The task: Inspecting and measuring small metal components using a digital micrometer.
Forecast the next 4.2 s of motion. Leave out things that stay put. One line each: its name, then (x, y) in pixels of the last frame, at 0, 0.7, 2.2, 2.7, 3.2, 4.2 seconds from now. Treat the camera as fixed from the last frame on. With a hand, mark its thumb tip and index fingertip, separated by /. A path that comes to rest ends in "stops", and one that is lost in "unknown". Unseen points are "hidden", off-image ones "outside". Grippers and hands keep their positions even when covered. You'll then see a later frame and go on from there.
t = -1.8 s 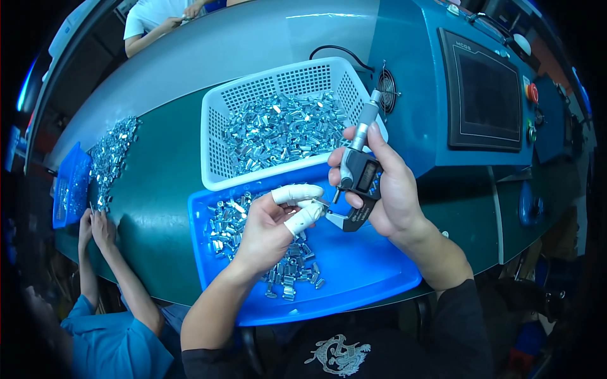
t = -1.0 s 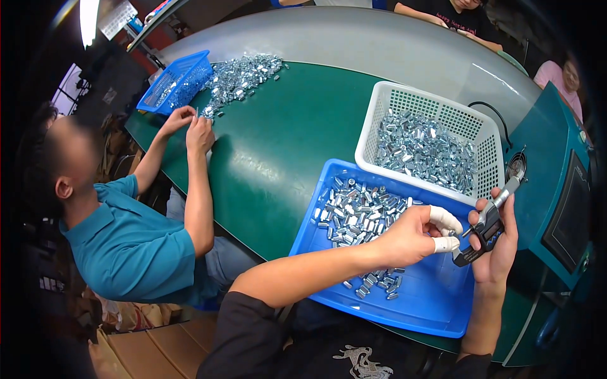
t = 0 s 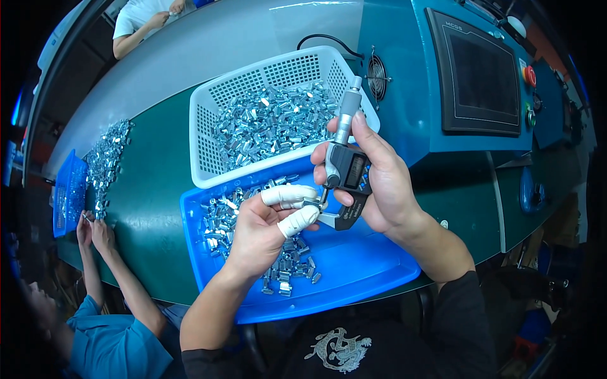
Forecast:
small shiny metal part: hidden hidden hidden hidden (308, 194) (310, 206)
left hand: (312, 212)/(314, 193) (307, 212)/(309, 194) (294, 201)/(295, 196) (303, 195)/(308, 175) (295, 197)/(300, 180) (305, 215)/(308, 192)
right hand: (367, 113)/(331, 124) (359, 113)/(326, 126) (352, 119)/(326, 118) (362, 108)/(320, 120) (369, 105)/(322, 118) (364, 110)/(320, 119)

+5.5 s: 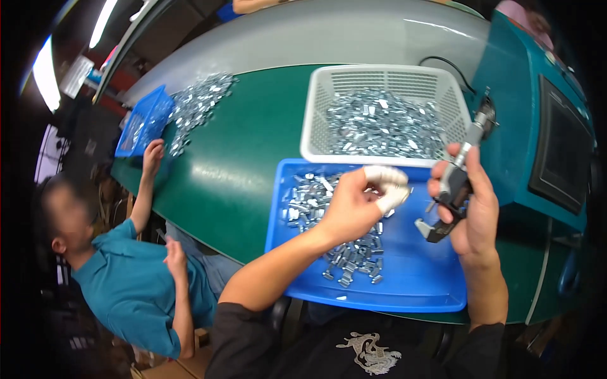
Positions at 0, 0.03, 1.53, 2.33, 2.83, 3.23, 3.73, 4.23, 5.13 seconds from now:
digital micrometer: (455, 185) (454, 183) (446, 182) (442, 190) stops
small shiny metal part: hidden hidden (401, 203) (403, 215) (403, 216) (404, 217) (403, 219) (403, 221) (410, 221)
left hand: (396, 199)/(397, 183) (393, 184)/(391, 166) (401, 216)/(403, 194) (399, 218)/(405, 204) unknown
right hand: (478, 147)/(450, 146) (477, 147)/(450, 146) (469, 146)/(440, 145) (470, 147)/(436, 146) (464, 146)/(436, 150) (466, 147)/(435, 152) (466, 149)/(426, 144) (462, 149)/(430, 150) (463, 147)/(436, 151)

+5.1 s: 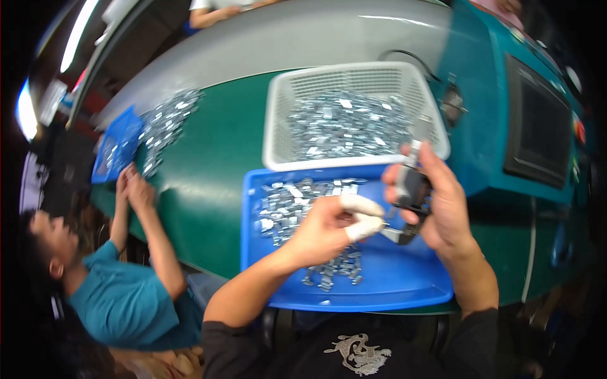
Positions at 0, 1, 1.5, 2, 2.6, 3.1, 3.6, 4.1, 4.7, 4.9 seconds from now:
digital micrometer: (412, 187) (410, 187) (410, 188) (410, 188) (414, 186) (418, 208) (419, 210) (436, 201) (435, 191) (424, 188)
small shiny metal part: hidden hidden hidden hidden hidden hidden hidden hidden (406, 211) (394, 214)
left hand: (375, 223)/(378, 212) (372, 223)/(377, 209) (370, 224)/(375, 209) (372, 223)/(375, 212) (331, 164)/(321, 140) (338, 132)/(320, 137) (369, 129)/(358, 124) (372, 212)/(370, 205) (401, 214)/(405, 202) (390, 222)/(395, 207)
right hand: (431, 139)/(403, 147) (436, 142)/(396, 142) (432, 142)/(400, 152) (429, 142)/(401, 150) (432, 143)/(403, 149) (431, 173)/(412, 178) (429, 173)/(410, 178) (451, 160)/(428, 162) (457, 148)/(426, 145) (450, 146)/(414, 145)

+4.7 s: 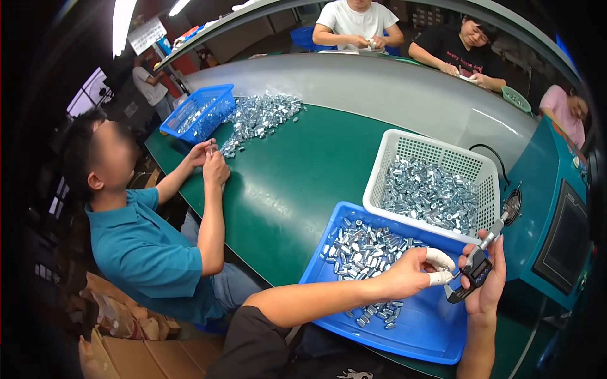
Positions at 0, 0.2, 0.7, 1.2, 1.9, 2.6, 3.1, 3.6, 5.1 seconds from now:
small shiny metal part: (451, 274) (442, 274) (437, 274) (435, 273) hidden hidden hidden hidden hidden
small shiny metal part: hidden hidden hidden hidden hidden hidden (446, 272) (438, 276) (432, 275)
left hand: (448, 275)/(453, 267) (438, 278)/(444, 269) (432, 276)/(439, 266) (431, 275)/(438, 263) (421, 224)/(422, 206) (417, 256)/(417, 248) (442, 275)/(448, 268) (435, 276)/(441, 267) (429, 274)/(434, 267)

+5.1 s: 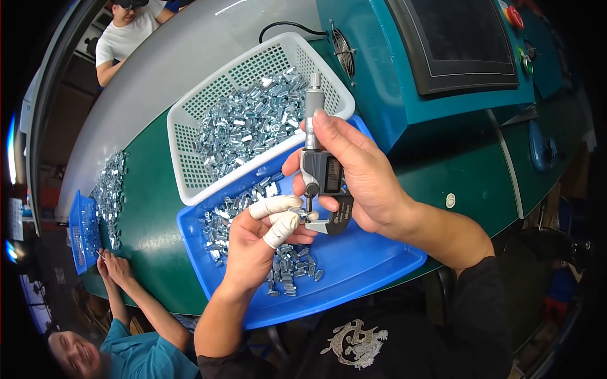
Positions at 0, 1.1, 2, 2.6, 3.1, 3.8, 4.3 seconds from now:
digital micrometer: (321, 171) (328, 171) (347, 156) (322, 165) (325, 170) (320, 176) (325, 172)
small shiny metal part: hidden hidden hidden (287, 202) (304, 212) (303, 215) hidden
left hand: (293, 218)/(298, 201) (271, 206)/(269, 194) (293, 205)/(295, 201) (285, 212)/(285, 196) (299, 219)/(302, 200) (300, 223)/(300, 207) (242, 183)/(232, 169)
right hand: (326, 110)/(302, 134) (332, 112)/(301, 128) (341, 107)/(317, 115) (326, 110)/(299, 125) (337, 112)/(301, 127) (328, 116)/(302, 137) (332, 114)/(302, 134)

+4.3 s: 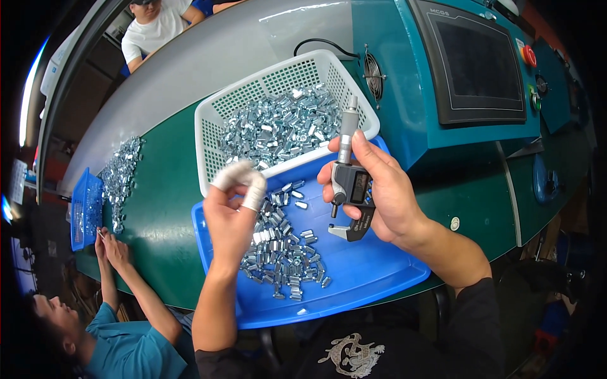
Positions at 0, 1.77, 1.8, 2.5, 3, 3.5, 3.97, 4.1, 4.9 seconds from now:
small shiny metal part: hidden hidden hidden hidden hidden hidden (309, 211) (316, 212) (322, 219)
left hand: (268, 184)/(259, 169) (317, 223)/(322, 205) (316, 223)/(322, 206) (273, 184)/(271, 171) (292, 201)/(289, 190) (294, 198)/(291, 191) (307, 216)/(306, 206) (309, 215)/(311, 208) (313, 222)/(315, 208)

